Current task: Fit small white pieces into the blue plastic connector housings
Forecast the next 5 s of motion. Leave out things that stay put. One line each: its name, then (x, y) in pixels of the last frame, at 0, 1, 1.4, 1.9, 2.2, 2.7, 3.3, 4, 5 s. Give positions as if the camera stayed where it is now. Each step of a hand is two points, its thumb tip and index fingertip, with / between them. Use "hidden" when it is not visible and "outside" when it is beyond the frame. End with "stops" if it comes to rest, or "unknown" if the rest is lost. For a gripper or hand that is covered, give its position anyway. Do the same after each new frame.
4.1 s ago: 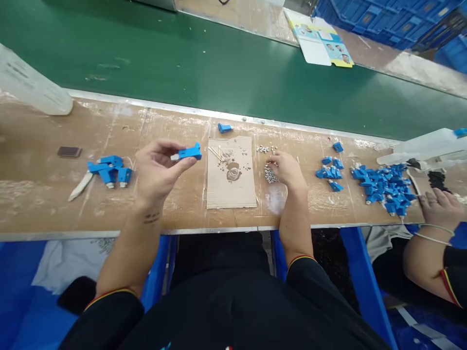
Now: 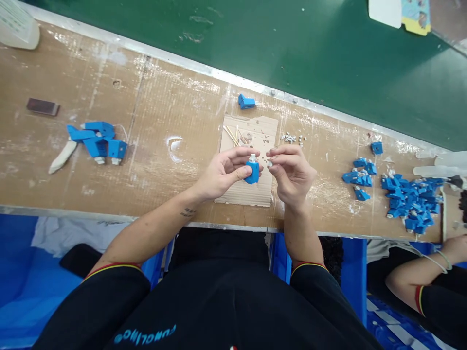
blue connector housing: (252, 172) (251, 172) (255, 179) (272, 170) (331, 167) (333, 170) (336, 174) stops
bunch of blue connector housings: outside outside outside outside outside (128, 11) (156, 57) (146, 115) (146, 115)
small white piece: (269, 164) (256, 165) (259, 169) hidden hidden hidden hidden hidden hidden
left hand: (257, 169)/(260, 156) (259, 170)/(255, 161) (260, 180)/(245, 159) (261, 164)/(244, 158) (162, 73)/(147, 51) outside (160, 88)/(164, 83) (121, 57)/(133, 62) outside/(5, 82)
right hand: (269, 166)/(266, 163) (255, 170)/(252, 170) (255, 184)/(250, 163) (271, 172)/(269, 166) (324, 163)/(322, 168) (331, 149)/(333, 143) (145, 35)/(153, 38) (137, 17)/(138, 5) (179, 98)/(177, 85)

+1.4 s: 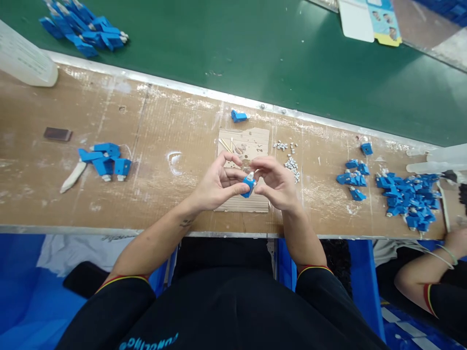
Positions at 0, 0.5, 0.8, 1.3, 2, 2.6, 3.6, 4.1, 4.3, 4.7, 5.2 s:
blue connector housing: (248, 186) (263, 177) (323, 170) (326, 173) (329, 176) stops
blue connector housing: hidden hidden hidden hidden hidden hidden (30, 131) (206, 127) (209, 137) (218, 150) (224, 153)
bunch of blue connector housings: (84, 29) (84, 29) (84, 29) (131, 48) (156, 84) (148, 134) stops
left hand: (253, 186)/(239, 168) (254, 172)/(239, 167) (161, 98)/(148, 81) (144, 36)/(109, 10) (160, 109)/(164, 105) (126, 86)/(136, 88) (27, 135)/(33, 119) (223, 136)/(204, 122) (226, 140)/(209, 136) (224, 136)/(218, 137) (232, 149)/(232, 135)
right hand: (249, 190)/(243, 171) (263, 179)/(261, 173) (316, 166)/(316, 171) (319, 154)/(321, 148) (146, 66)/(154, 67) (140, 52)/(141, 43) (177, 118)/(175, 106) (296, 149)/(292, 151) (279, 170)/(277, 172) (282, 168)/(276, 168) (284, 160)/(279, 160)

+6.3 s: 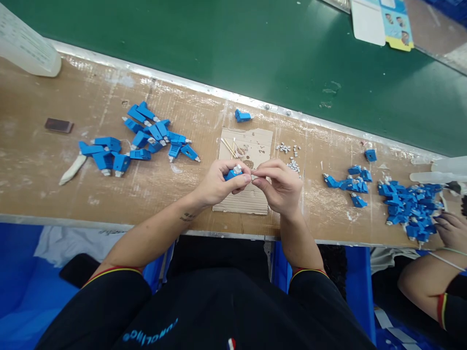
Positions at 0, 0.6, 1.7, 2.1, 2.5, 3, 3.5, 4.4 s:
blue connector housing: (233, 174) (206, 144) (211, 145) (237, 159) (252, 175) (251, 175) (250, 175) (252, 191)
small white piece: (252, 176) (252, 173) (253, 173) (269, 168) (260, 171) (257, 171) (255, 168) hidden
left hand: (259, 178)/(245, 181) (218, 127)/(209, 148) (216, 125)/(213, 146) (246, 156)/(237, 155) (258, 179)/(253, 172) (257, 179)/(252, 172) (259, 182)/(253, 173) (263, 205)/(257, 192)
right hand: (250, 179)/(248, 177) (256, 173)/(250, 174) (254, 172)/(250, 174) (268, 170)/(264, 167) (260, 174)/(254, 170) (257, 173)/(254, 170) (255, 173)/(251, 172) (257, 201)/(248, 181)

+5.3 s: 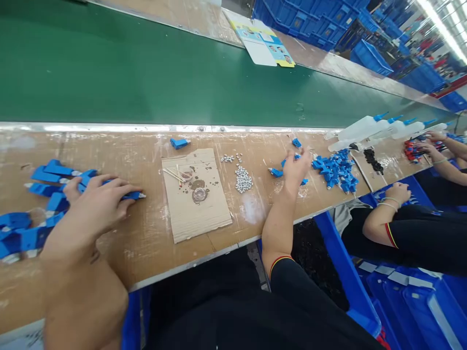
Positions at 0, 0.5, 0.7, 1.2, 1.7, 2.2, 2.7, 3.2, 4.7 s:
blue connector housing: (131, 185) (136, 178) (138, 180) (135, 188) (165, 206) (164, 210) (150, 199) (132, 191) (184, 200)
small white piece: hidden hidden hidden (235, 161) (190, 198) (197, 193) (202, 189) (205, 191) (206, 188)
right hand: (293, 147)/(295, 145) (239, 171)/(235, 172) (239, 169)/(236, 171) (233, 163)/(232, 164) (192, 199)/(186, 200) (196, 195)/(194, 194) (204, 188)/(204, 191) (205, 189)/(207, 193) (206, 189)/(203, 189)

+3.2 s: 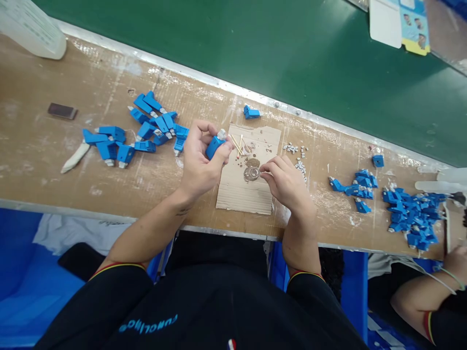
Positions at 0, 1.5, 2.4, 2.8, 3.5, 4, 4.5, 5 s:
blue connector housing: (215, 147) (257, 177) (257, 178) (257, 178) (257, 180) (257, 192) (331, 157) (345, 170)
blue connector housing: (181, 131) (181, 131) (181, 131) (181, 131) (181, 131) (181, 131) (183, 132) (192, 117)
small white piece: (258, 172) (278, 173) (265, 175) (264, 175) (261, 174) hidden hidden hidden
left hand: (238, 144)/(216, 138) (264, 176)/(255, 164) (266, 178)/(257, 167) (264, 180)/(255, 166) (267, 192)/(251, 174) (270, 206)/(231, 187) (204, 137)/(196, 128) (208, 122)/(194, 117)
right hand: (260, 171)/(258, 174) (278, 174)/(273, 172) (265, 173)/(262, 175) (264, 174)/(260, 174) (260, 180)/(259, 182) (253, 203)/(250, 188) (326, 153)/(328, 148) (314, 155)/(313, 152)

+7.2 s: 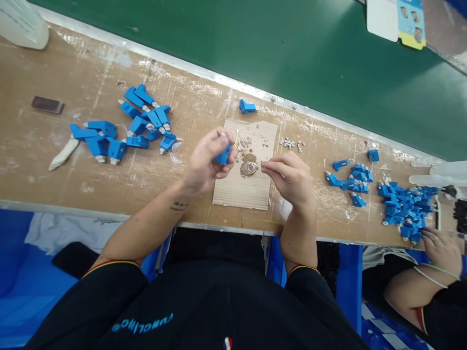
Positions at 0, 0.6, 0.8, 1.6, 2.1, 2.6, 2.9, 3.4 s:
blue connector housing: (223, 154) (218, 146) (218, 146) (253, 164) (252, 164) (252, 167) stops
left hand: (236, 134)/(230, 146) (224, 136)/(223, 137) (224, 140)/(224, 135) (255, 160)/(257, 158) (253, 151)/(258, 161) (255, 156)/(253, 162) (254, 157)/(254, 164) (263, 172)/(257, 170)

